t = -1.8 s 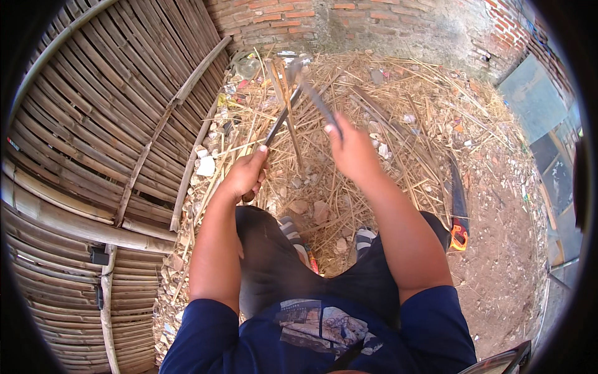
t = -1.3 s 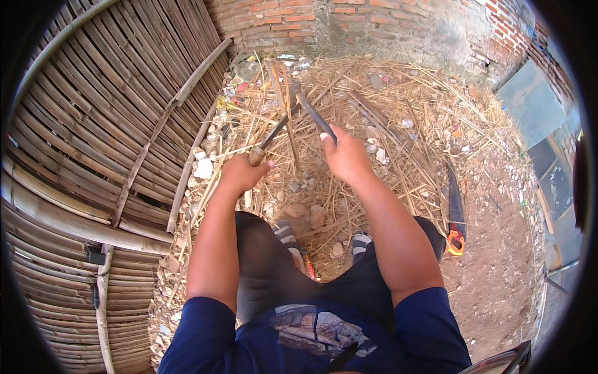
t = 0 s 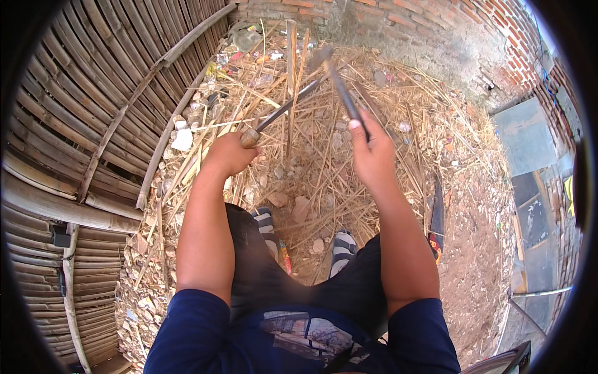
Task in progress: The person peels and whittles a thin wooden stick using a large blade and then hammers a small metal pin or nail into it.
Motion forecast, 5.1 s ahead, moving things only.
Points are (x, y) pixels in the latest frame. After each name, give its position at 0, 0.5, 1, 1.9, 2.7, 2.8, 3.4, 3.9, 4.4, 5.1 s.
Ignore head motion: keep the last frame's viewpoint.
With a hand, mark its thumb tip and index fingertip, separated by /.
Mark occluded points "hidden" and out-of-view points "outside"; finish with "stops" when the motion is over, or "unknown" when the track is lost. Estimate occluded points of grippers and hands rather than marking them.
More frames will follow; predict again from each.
large knife with wooden handle: (278, 113) (273, 118) (267, 117) (269, 124) (273, 133) (273, 147) (270, 150) (274, 150) (274, 143) (272, 163)
dark-handled hammer: (341, 90) (324, 105) (309, 152) (329, 88) (317, 115) (306, 136) (306, 138) (327, 117) (311, 131) (301, 155)
left hand: (259, 150)/(241, 147) (257, 154)/(242, 149) (250, 154)/(236, 152) (252, 160)/(237, 157) (257, 169)/(244, 165) (258, 174)/(246, 169) (256, 176)/(246, 173) (254, 175)/(245, 177) (256, 172)/(248, 175) (256, 179)/(248, 181)
right hand: (353, 124)/(358, 109) (337, 131)/(343, 119) (324, 157)/(327, 155) (342, 120)/(343, 110) (326, 141)/(328, 134) (316, 153)/(320, 147) (317, 152)/(322, 150) (330, 136)/(331, 135) (315, 150)/(318, 149) (308, 162)/(312, 161)

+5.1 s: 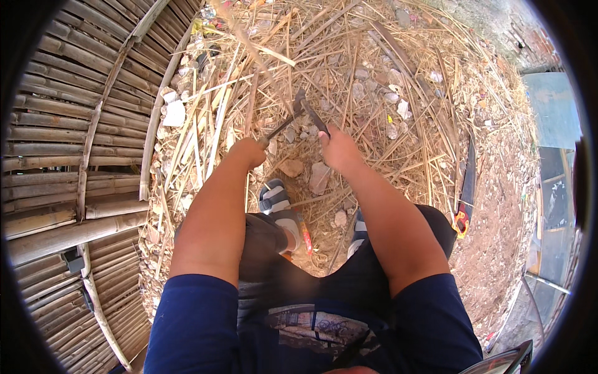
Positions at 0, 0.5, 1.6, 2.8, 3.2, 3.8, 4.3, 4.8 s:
large knife with wooden handle: (278, 129) (282, 122) (285, 131) (286, 134) (284, 137) (287, 157) (306, 144) (318, 151)
dark-handled hammer: (313, 116) (317, 105) (317, 100) (315, 127) (312, 125) (381, 104) stops
thin bamboo strip: (288, 65) (288, 65) (288, 65) (288, 65) (288, 65) (320, 65) (369, 65) (320, 95)
left hand: (261, 151)/(252, 154) (260, 155)/(254, 159) (264, 161)/(258, 168) (272, 161)/(265, 165) (270, 163)/(265, 168) (296, 172)/(290, 178) (313, 183)/(307, 181) (271, 76)/(260, 86)
right hand: (323, 127)/(328, 124) (323, 123)/(328, 121) (322, 122)/(326, 122) (321, 142)/(325, 138) (322, 136)/(327, 131) (317, 138)/(328, 145) (300, 160)/(305, 166) (334, 175)/(341, 165)

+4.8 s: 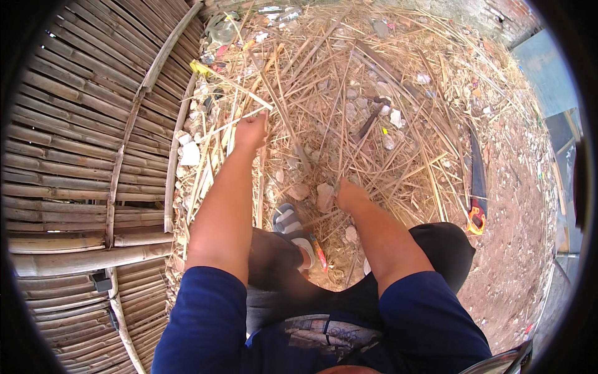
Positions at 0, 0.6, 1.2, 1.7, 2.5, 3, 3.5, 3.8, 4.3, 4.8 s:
large knife with wooden handle: (322, 173) (321, 159) (340, 120) (516, 20) (426, 47) (288, 100) (245, 142) (245, 151) (243, 155) (271, 157)
thin bamboo strip: (285, 122) (294, 115) (248, 111) (195, 166) (220, 164) (243, 127) (234, 142) (226, 146) stops
left hand: (266, 111)/(259, 121) (311, 146)/(305, 160) (254, 145)/(244, 140) (156, 194)/(145, 182) (86, 180)/(109, 164) (121, 106)/(153, 81) (93, 142)/(129, 121) (89, 150)/(122, 132) (92, 152)/(120, 145) (99, 146)/(127, 143)
right hand: (339, 192)/(346, 183) (336, 176)/(344, 170) (348, 143)/(360, 142) (501, 85)/(498, 46) (435, 119)/(417, 89) (317, 159)/(331, 112) (284, 200)/(293, 176) (278, 197)/(290, 182) (281, 202)/(287, 184) (294, 200)/(301, 186)

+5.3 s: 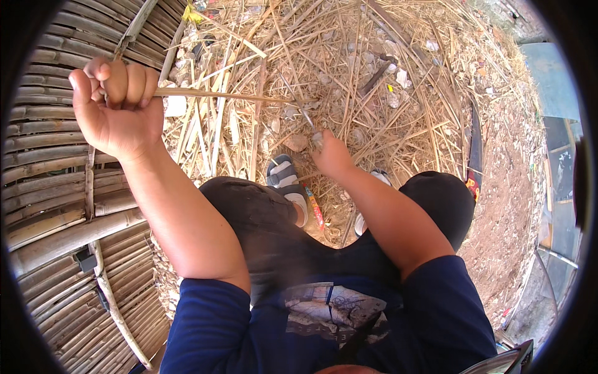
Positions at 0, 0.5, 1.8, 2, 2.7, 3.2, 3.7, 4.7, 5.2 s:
large knife with wooden handle: (307, 118) (267, 101) (303, 122) (267, 106) (270, 101) (235, 59) (258, 89) (288, 94) (288, 113)
thin bamboo strip: (215, 94) (218, 93) (211, 91) (217, 95) (221, 93) (212, 85) (218, 87) (227, 84) (213, 93)
left hand: (69, 85)/(101, 75) (87, 67)/(110, 58) (95, 74)/(102, 61) (90, 85)/(105, 68) (102, 80)/(120, 68) (82, 68)/(122, 68) (97, 57)/(131, 77) (92, 62)/(121, 39) (85, 64)/(110, 33)
right hand: (311, 150)/(319, 136) (300, 150)/(308, 137) (314, 152)/(321, 140) (295, 153)/(302, 139) (298, 145)/(304, 129) (264, 130)/(278, 114) (287, 148)/(295, 126) (301, 143)/(307, 131) (303, 152)/(307, 139)

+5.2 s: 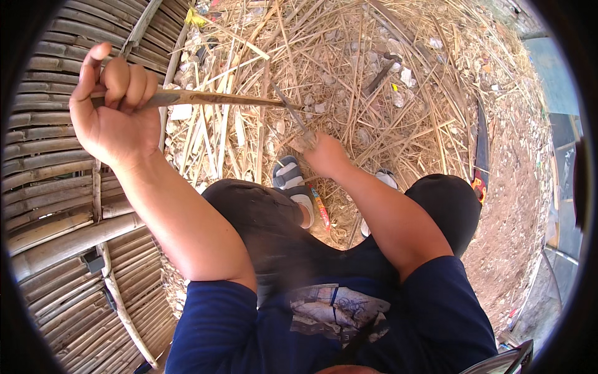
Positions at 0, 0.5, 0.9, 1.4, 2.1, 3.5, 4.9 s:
large knife with wooden handle: (293, 114) (297, 121) (283, 124) (242, 100) (254, 104) (213, 118) (252, 106)
thin bamboo strip: (213, 98) (197, 104) (197, 106) (181, 105) (169, 113) (168, 115) (180, 113)
left hand: (85, 75)/(107, 44) (79, 96)/(92, 74) (76, 102)/(86, 87) (84, 90)/(95, 74) (75, 92)/(87, 71) (77, 94)/(86, 74) (72, 109)/(78, 94)
right hand: (308, 153)/(313, 140) (310, 156)/(315, 142) (292, 159)/(296, 141) (278, 149)/(280, 133) (278, 149)/(282, 138) (227, 174)/(243, 151) (277, 150)/(282, 137)

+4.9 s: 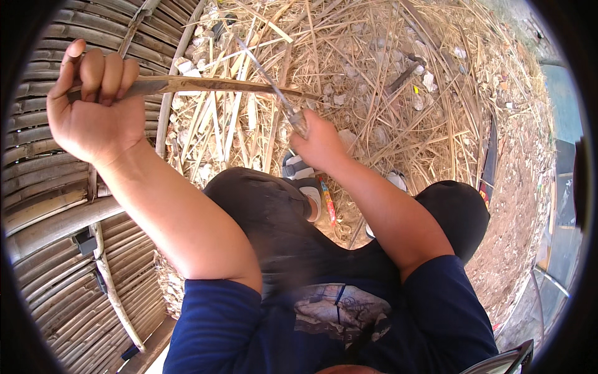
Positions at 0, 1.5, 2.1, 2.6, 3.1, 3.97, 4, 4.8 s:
large knife with wooden handle: (276, 89) (317, 110) (319, 112) (269, 97) (306, 98) (285, 109) (299, 108) (317, 112)
left hand: (72, 69)/(82, 49) (88, 67)/(96, 53) (88, 66)/(96, 54) (91, 63)/(99, 51) (93, 59)/(101, 49) (95, 63)/(104, 44) (95, 64)/(103, 47) (94, 68)/(101, 51)
right hand: (297, 138)/(303, 126) (328, 147)/(335, 137) (329, 147)/(333, 137) (293, 139)/(300, 129) (305, 138)/(309, 134) (303, 145)/(308, 130) (309, 146)/(316, 133) (326, 150)/(331, 139)

